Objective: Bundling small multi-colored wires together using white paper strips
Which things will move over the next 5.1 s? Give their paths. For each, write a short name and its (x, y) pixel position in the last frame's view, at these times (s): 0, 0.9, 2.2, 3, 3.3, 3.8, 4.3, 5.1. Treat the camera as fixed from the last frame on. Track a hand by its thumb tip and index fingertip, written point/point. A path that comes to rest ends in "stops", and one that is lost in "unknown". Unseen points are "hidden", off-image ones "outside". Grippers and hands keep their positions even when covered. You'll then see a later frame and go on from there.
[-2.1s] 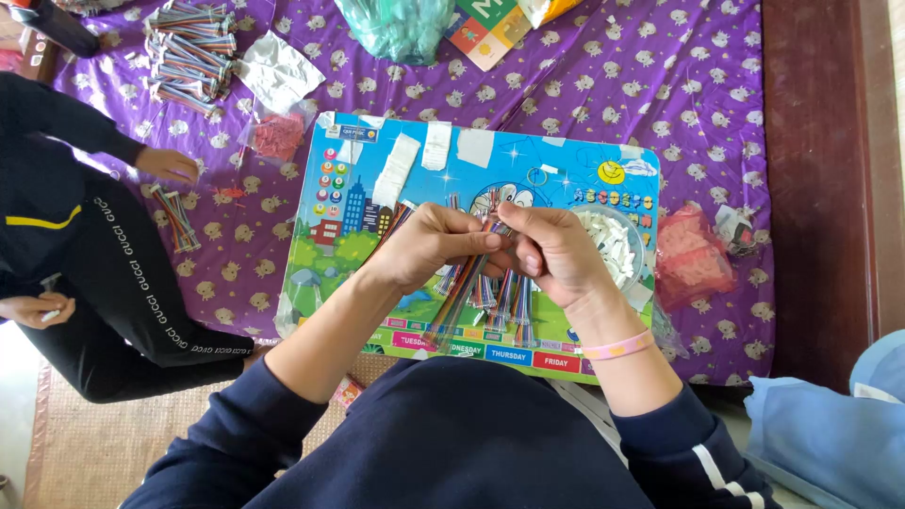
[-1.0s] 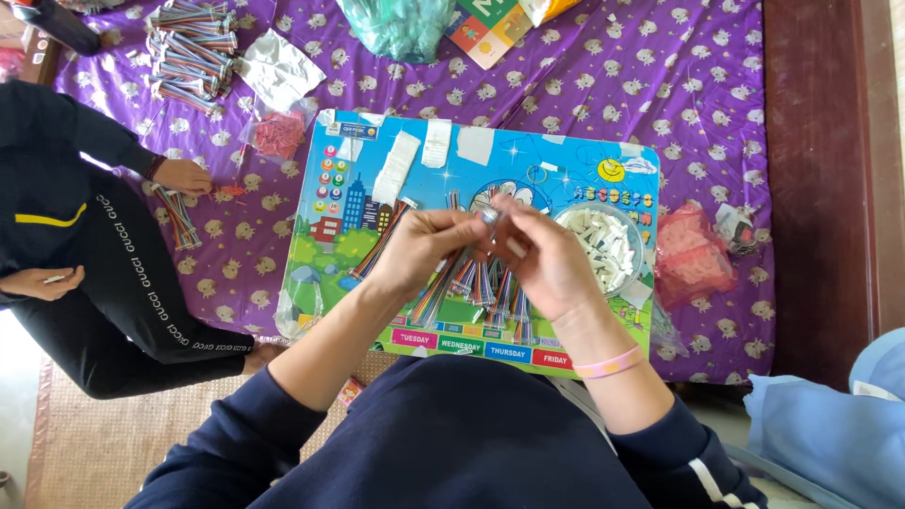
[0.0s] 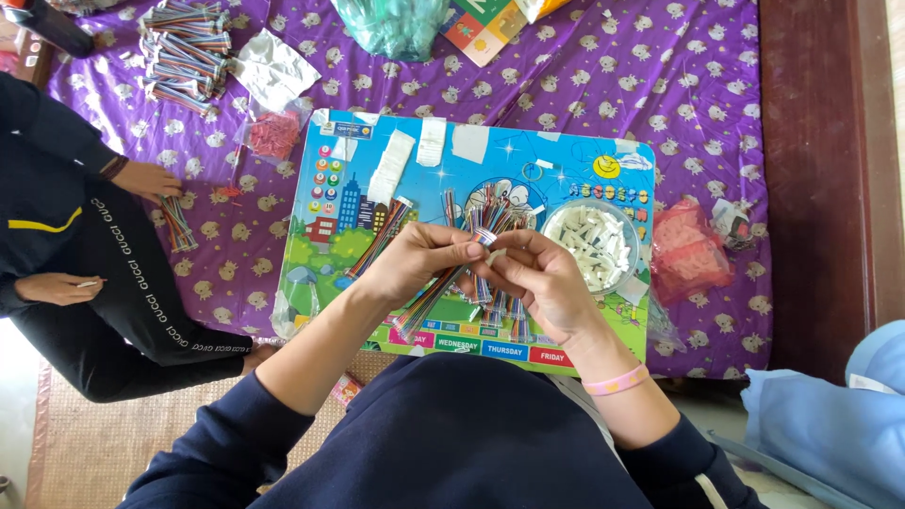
multi-colored wire bundle: (440, 286) (426, 290) (419, 283) (422, 291) (425, 290) (420, 295) (423, 287) (431, 272)
left hand: (484, 250)/(490, 256) (482, 286)/(485, 286) (479, 284)/(480, 284) (482, 288)/(480, 292) (480, 282)/(482, 291) (478, 276)/(484, 289) (471, 277)/(478, 290) (478, 262)/(471, 274)
right hand: (498, 261)/(493, 241) (507, 270)/(495, 259) (503, 272)/(493, 257) (499, 279)/(495, 272) (501, 271)/(497, 266) (494, 271)/(492, 267) (493, 275)/(487, 272) (491, 261)/(490, 257)

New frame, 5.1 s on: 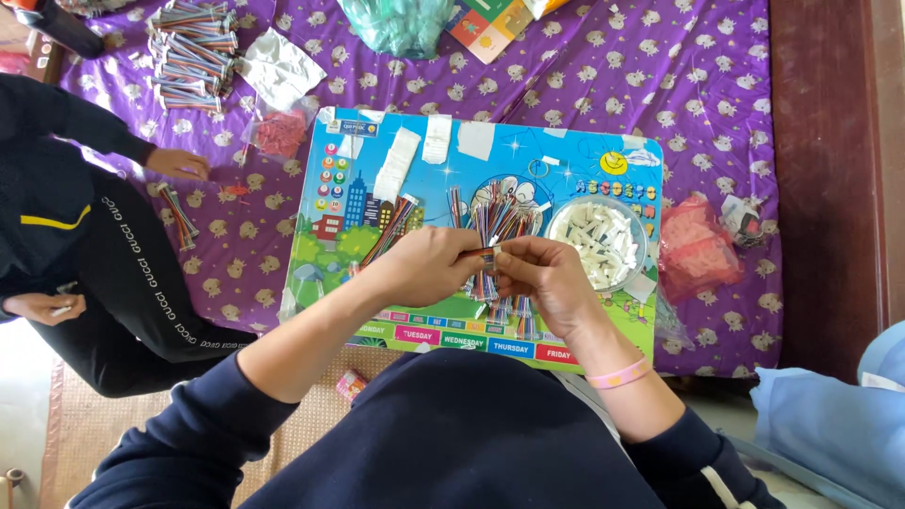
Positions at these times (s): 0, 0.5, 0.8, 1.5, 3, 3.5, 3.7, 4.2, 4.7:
multi-colored wire bundle: (436, 269) (444, 262) (445, 259) (443, 267) (365, 220) stops
multi-colored wire bundle: hidden hidden hidden hidden (477, 239) (527, 201) (520, 163) (489, 164) (474, 186)
left hand: (483, 259)/(476, 271) (482, 239)/(485, 242) (475, 240)/(482, 241) (475, 248)/(482, 251) (487, 285)/(489, 287) (523, 233)/(533, 224) (518, 233)/(527, 220) (504, 217)/(505, 232) (493, 177)/(507, 189)
right hand: (496, 258)/(495, 253) (499, 252)/(496, 250) (504, 246)/(500, 241) (501, 257)/(497, 254) (573, 236)/(580, 239) (563, 212)/(553, 213) (525, 213)/(515, 221) (502, 236)/(501, 235) (493, 255)/(496, 255)

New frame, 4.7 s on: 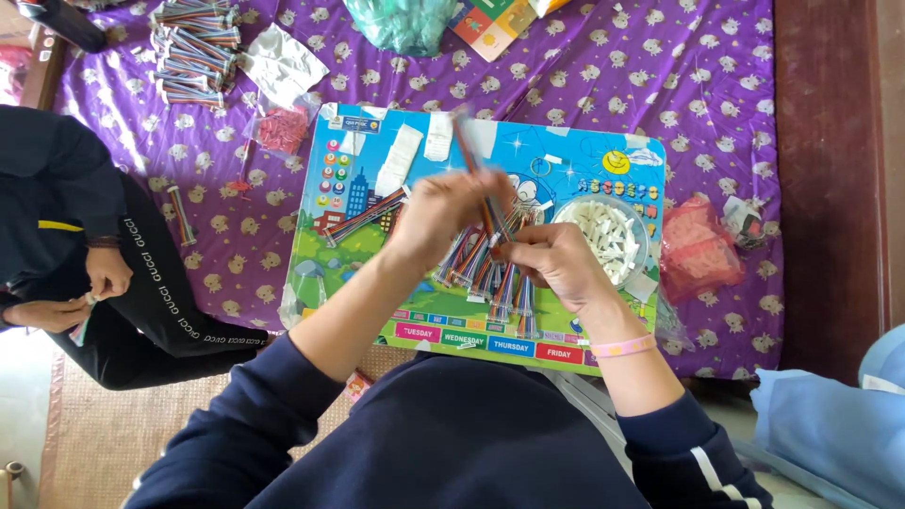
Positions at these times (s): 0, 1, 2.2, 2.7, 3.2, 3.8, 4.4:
multi-colored wire bundle: (478, 181) (481, 254) (477, 269) (467, 265) stops
left hand: (498, 172)/(511, 184) (527, 212)/(518, 224) (522, 226)/(514, 235) (524, 222)/(525, 231) (515, 221)/(518, 225) (516, 234)/(517, 244) (517, 245)/(521, 249)
right hand: (496, 251)/(498, 251) (530, 181)/(532, 209) (527, 197)/(538, 235) (518, 191)/(518, 208) (539, 216)/(519, 189) (518, 231)/(513, 221) (523, 242)/(511, 224)

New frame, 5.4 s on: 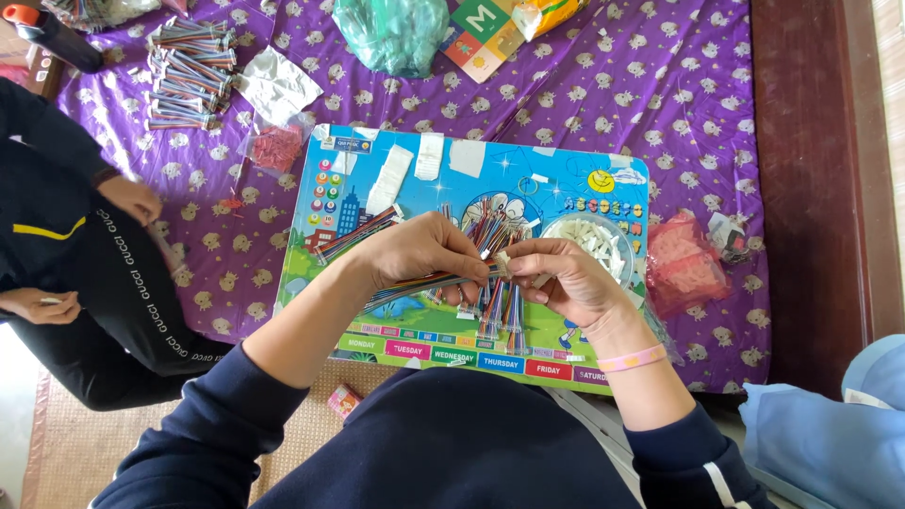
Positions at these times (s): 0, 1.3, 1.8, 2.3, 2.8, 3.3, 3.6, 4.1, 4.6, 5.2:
multi-colored wire bundle: (430, 284) (427, 282) (438, 270) (451, 261) (372, 235) stops
multi-colored wire bundle: hidden hidden hidden hidden hidden (470, 261) (469, 227) (485, 193) (479, 189) (464, 204)
handful of small white connectors: (532, 277) (526, 264) (527, 268) (550, 265) (570, 262) (534, 282) (511, 296) (515, 291) hidden hidden
left hand: (485, 276)/(488, 279) (481, 277)/(479, 287) (478, 276)/(477, 290) (485, 262)/(470, 275) (428, 247)/(422, 238) (463, 252)/(458, 252) (479, 245)/(496, 254) (506, 259)/(508, 272) (516, 241)/(513, 268) (478, 198)/(492, 200)
right hand: (512, 264)/(500, 255) (489, 275)/(489, 264) (488, 270)/(487, 264) (502, 260)/(502, 253) (560, 224)/(542, 233) (479, 277)/(475, 287) (485, 265)/(472, 271) (496, 269)/(490, 275) (503, 262)/(496, 269) (499, 276)/(495, 282)

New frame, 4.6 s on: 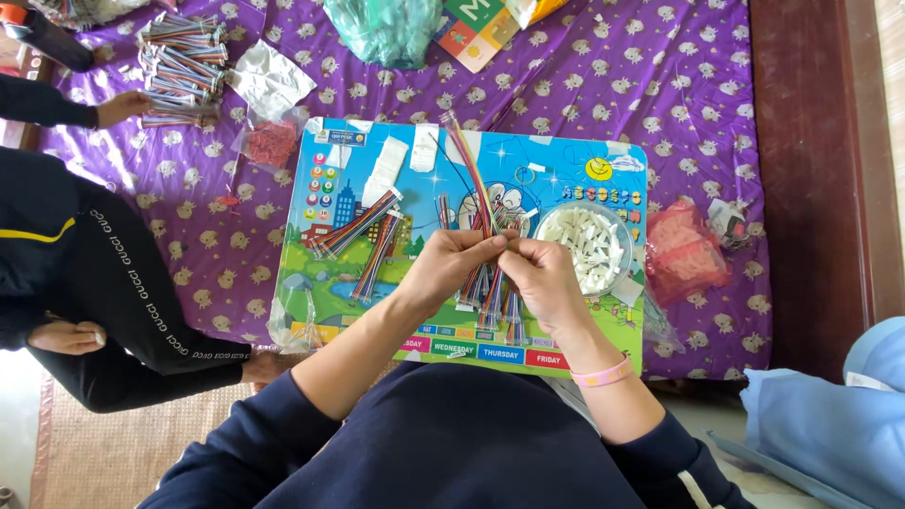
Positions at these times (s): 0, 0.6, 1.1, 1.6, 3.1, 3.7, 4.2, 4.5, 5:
multi-colored wire bundle: (474, 181) (458, 196) (470, 202) (461, 284) (441, 303) (436, 285) (439, 288) (426, 283) (420, 277)
handful of small white connectors: hidden hidden hidden hidden hidden (522, 261) (524, 280) stops
left hand: (512, 232)/(509, 259) (472, 189)/(487, 192) (482, 196)/(497, 204) (496, 224)/(502, 234) (492, 257)/(488, 267) (484, 245)/(486, 250) (494, 269)/(498, 271) (483, 275)/(484, 278) (476, 277)/(479, 280)
right hand: (499, 254)/(493, 261) (495, 268)/(491, 274) (493, 273)/(487, 279) (516, 221)/(527, 270) (492, 223)/(494, 257) (526, 238)/(500, 227) (502, 266)/(490, 255) stops

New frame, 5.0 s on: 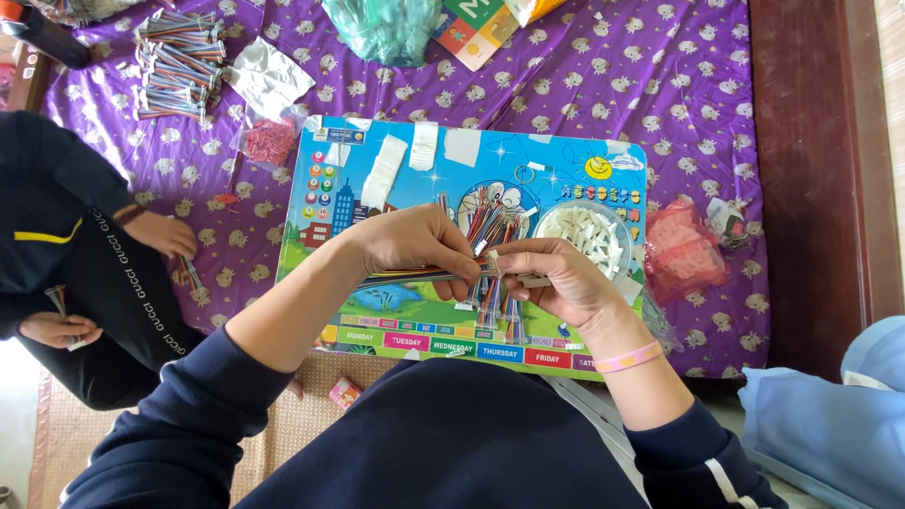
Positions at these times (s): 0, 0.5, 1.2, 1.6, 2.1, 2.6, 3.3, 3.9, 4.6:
multi-colored wire bundle: (420, 276) (413, 274) (414, 283) (414, 288) (412, 292) (409, 300) (427, 289) (420, 294) (433, 265)
left hand: (476, 276)/(479, 279) (469, 277)/(472, 280) (468, 280)/(471, 287) (468, 286)/(470, 291) (472, 290)/(473, 293) (469, 289)/(470, 291) (484, 274)/(488, 289) (476, 283)/(477, 299) (470, 252)/(468, 255)
right hand: (504, 263)/(493, 252) (499, 269)/(487, 255) (489, 272)/(482, 261) (491, 273)/(486, 266) (493, 279)/(488, 273) (479, 273)/(479, 269) (494, 270)/(492, 264) (487, 280)/(482, 276) (495, 259)/(492, 250)

